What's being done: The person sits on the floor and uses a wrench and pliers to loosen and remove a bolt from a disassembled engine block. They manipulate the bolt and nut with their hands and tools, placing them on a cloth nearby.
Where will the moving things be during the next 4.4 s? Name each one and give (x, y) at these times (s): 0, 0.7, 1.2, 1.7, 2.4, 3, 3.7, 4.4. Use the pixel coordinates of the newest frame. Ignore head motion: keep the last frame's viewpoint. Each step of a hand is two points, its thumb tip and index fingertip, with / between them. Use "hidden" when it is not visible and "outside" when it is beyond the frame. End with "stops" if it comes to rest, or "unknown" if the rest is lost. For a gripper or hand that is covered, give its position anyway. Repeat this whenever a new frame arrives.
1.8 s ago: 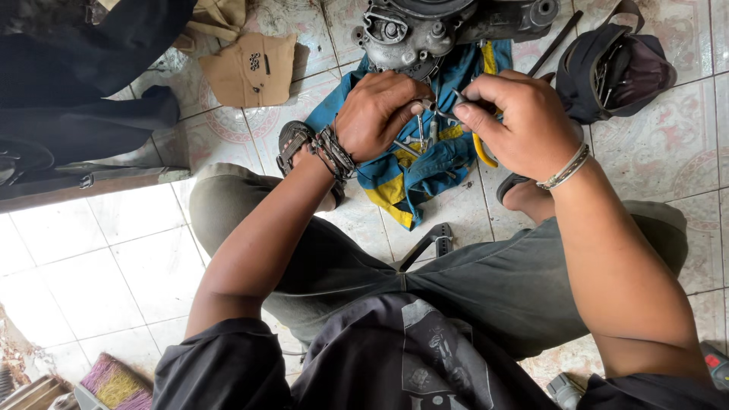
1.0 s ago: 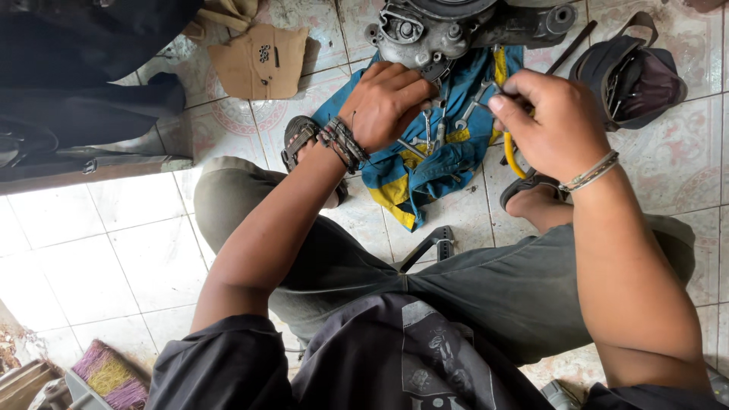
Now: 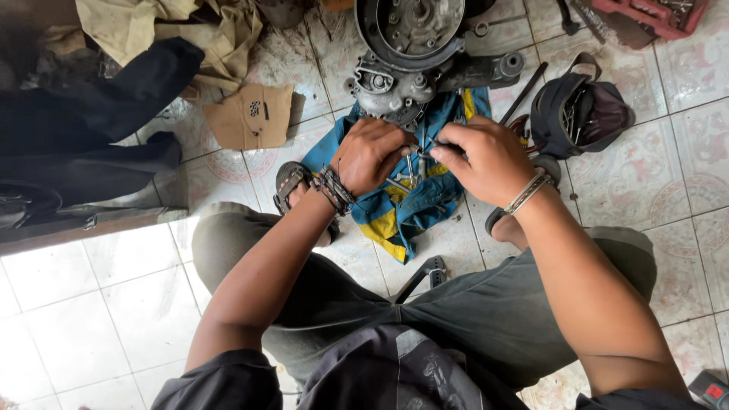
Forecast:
yellow-handled pliers: (453, 151) (456, 150) (456, 153) (451, 159) (453, 182) (443, 169) (455, 175) (444, 168)
small metal bolt with sleeve nut: (411, 148) (410, 148) (411, 152) (409, 148) (386, 126) (400, 143) (397, 138) (406, 151)
left hand: (413, 148)/(411, 149) (411, 146)/(410, 148) (417, 154)/(402, 151) (410, 149)/(409, 145) (384, 127)/(382, 120) (394, 140)/(404, 129) (394, 136)/(394, 128) (401, 146)/(407, 139)
right hand: (438, 151)/(440, 144) (439, 148)/(445, 143) (441, 151)/(446, 150) (435, 156)/(440, 149) (439, 151)/(447, 167) (426, 150)/(439, 159) (437, 153)/(452, 157) (424, 157)/(439, 158)

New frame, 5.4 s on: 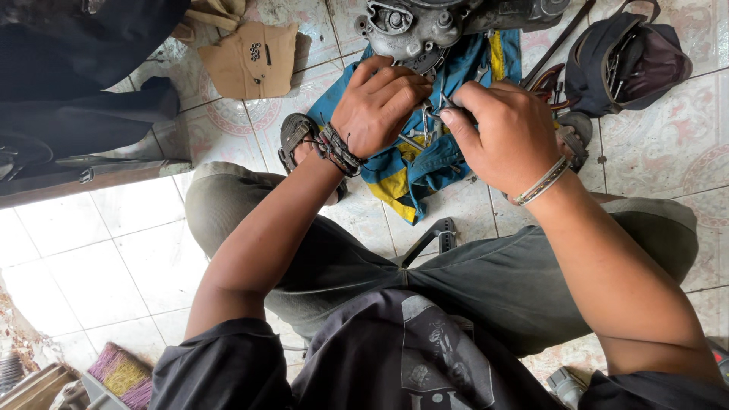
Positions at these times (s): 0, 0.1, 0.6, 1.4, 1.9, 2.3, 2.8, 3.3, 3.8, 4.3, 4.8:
yellow-handled pliers: (465, 118) (466, 119) (481, 112) (461, 142) (461, 142) (461, 134) (477, 142) (471, 132) (498, 93) (476, 134) (486, 126)
small metal bolt with sleeve nut: (427, 106) (428, 107) (418, 99) (422, 103) (419, 90) (423, 99) (421, 94) (421, 98) (418, 99) (435, 112) (422, 104)
left hand: (422, 99)/(428, 91) (425, 99)/(429, 93) (409, 90)/(422, 82) (416, 93)/(425, 89) (410, 83)/(419, 73) (418, 93)/(425, 82) (414, 83)/(416, 82) (418, 94)/(428, 78) (409, 90)/(412, 88) (422, 102)/(434, 98) (411, 95)/(421, 96)
right hand: (447, 113)/(466, 116) (448, 114)/(467, 117) (463, 107)/(475, 108) (443, 113)/(459, 125) (445, 112)/(459, 128) (445, 107)/(459, 122) (463, 106)/(470, 122) (454, 111)/(466, 116) (481, 91)/(498, 91) (453, 119)/(473, 122) (464, 108)/(477, 105)

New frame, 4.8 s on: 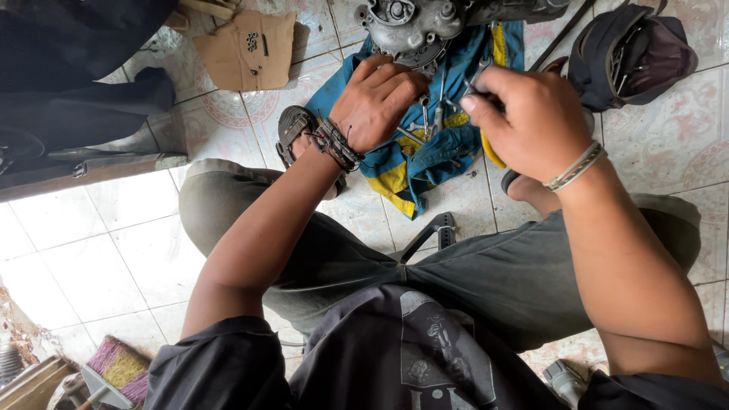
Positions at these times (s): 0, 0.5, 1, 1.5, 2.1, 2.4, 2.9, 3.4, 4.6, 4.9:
yellow-handled pliers: (489, 121) (463, 110) (486, 122) (467, 109) (469, 113) (488, 93) (478, 133) (480, 124) (495, 117) (479, 116)
small metal bolt with sleeve nut: (424, 98) (428, 104) (419, 92) (427, 106) (433, 109) (428, 104) (435, 110) (425, 95) (413, 83) (426, 93)
left hand: (412, 88)/(423, 89) (422, 99)/(421, 95) (415, 84)/(411, 85) (427, 100)/(430, 93) (430, 112)/(430, 105) (430, 104)/(421, 105) (428, 108)/(432, 104) (418, 89)/(425, 83) (402, 74)/(413, 67) (420, 88)/(430, 84)
right hand: (467, 102)/(479, 99) (447, 111)/(454, 99) (474, 76)/(473, 96) (450, 111)/(455, 104) (453, 114)/(456, 106) (476, 92)/(485, 85) (461, 111)/(460, 114) (457, 109)/(472, 108) (476, 94)/(489, 101) (457, 104)/(470, 109)

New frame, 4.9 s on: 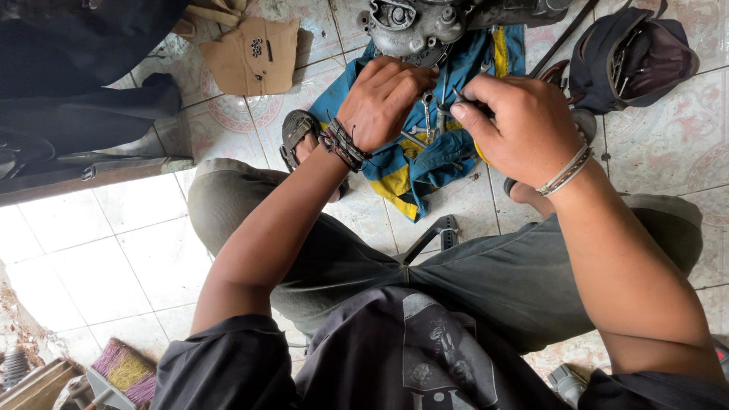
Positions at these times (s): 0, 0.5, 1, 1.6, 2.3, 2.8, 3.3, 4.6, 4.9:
yellow-handled pliers: (480, 118) (480, 131) (498, 124) (479, 131) (481, 125) (465, 143) (475, 132) (483, 118) (482, 120)
small metal bolt with sleeve nut: (427, 96) (438, 114) (419, 91) (437, 112) (438, 109) (435, 114) (422, 96) (438, 116) (442, 121)
left hand: (422, 91)/(431, 87) (423, 102)/(437, 97) (411, 85)/(419, 86) (420, 101)/(433, 100) (419, 102)/(436, 97) (422, 103)/(430, 103) (417, 96)/(423, 85) (428, 106)/(447, 98) (430, 114)/(447, 108)
right hand: (458, 107)/(471, 111) (458, 115)/(485, 121) (487, 87)/(493, 102) (457, 116)/(483, 123) (460, 114)/(472, 113) (449, 119)/(465, 133) (454, 115)/(470, 120) (461, 119)/(478, 120) (462, 126)/(480, 127)

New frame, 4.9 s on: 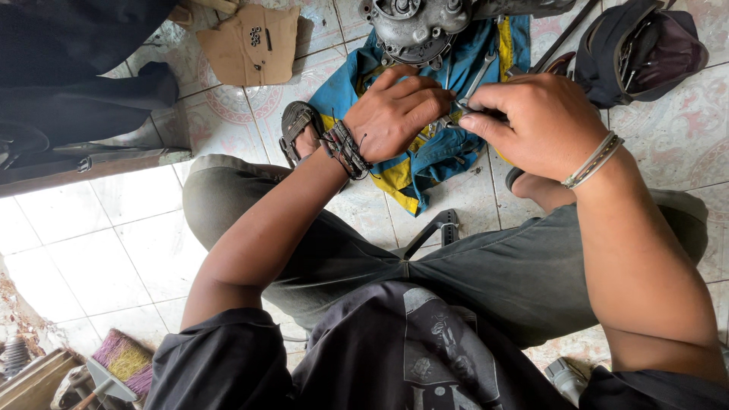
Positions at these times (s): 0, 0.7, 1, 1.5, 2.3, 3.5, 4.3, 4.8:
yellow-handled pliers: (487, 114) (514, 114) (495, 120) (525, 132) (492, 131) (495, 126) (482, 112) (510, 122)
small metal bolt with sleeve nut: (447, 115) (430, 103) (440, 108) (428, 99) (436, 108) (433, 101) (439, 105) (429, 98)
left hand: (434, 108)/(452, 102) (418, 97)/(435, 95) (425, 103)/(450, 98) (413, 85)/(427, 88) (422, 95)/(441, 95) (428, 99)/(440, 88) (429, 101)/(440, 91) (422, 99)/(431, 93)
right hand: (467, 121)/(486, 122) (494, 99)/(501, 97) (470, 116)/(489, 116) (511, 91)/(520, 118) (471, 113)/(484, 120) (473, 110)/(484, 112) (463, 114)/(477, 112) (488, 103)/(504, 111)

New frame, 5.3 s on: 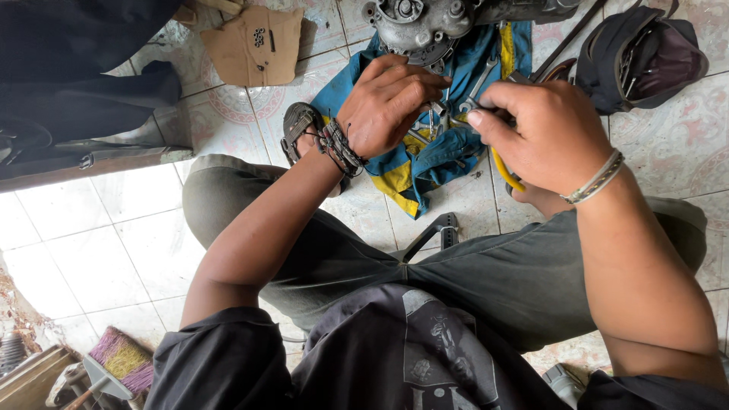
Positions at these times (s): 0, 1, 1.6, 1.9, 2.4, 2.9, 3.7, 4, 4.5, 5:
yellow-handled pliers: (498, 134) (489, 136) (490, 129) (487, 134) (490, 118) (495, 133) (494, 120) (491, 113) (492, 117) (485, 117)
left hand: (432, 102)/(438, 96) (436, 105)/(440, 94) (428, 96)/(435, 88) (429, 100)/(436, 92) (430, 100)/(440, 93) (435, 106)/(448, 95) (432, 107)/(448, 103) (430, 104)/(447, 98) (431, 98)/(454, 100) (434, 106)/(439, 122)
right hand: (474, 116)/(492, 123) (469, 118)/(487, 127) (469, 111)/(481, 115) (463, 114)/(476, 119) (468, 114)/(484, 117) (470, 118)/(483, 117) (474, 120)/(497, 124) (473, 115)/(491, 114) (467, 116)/(484, 117) (466, 120)/(494, 122)

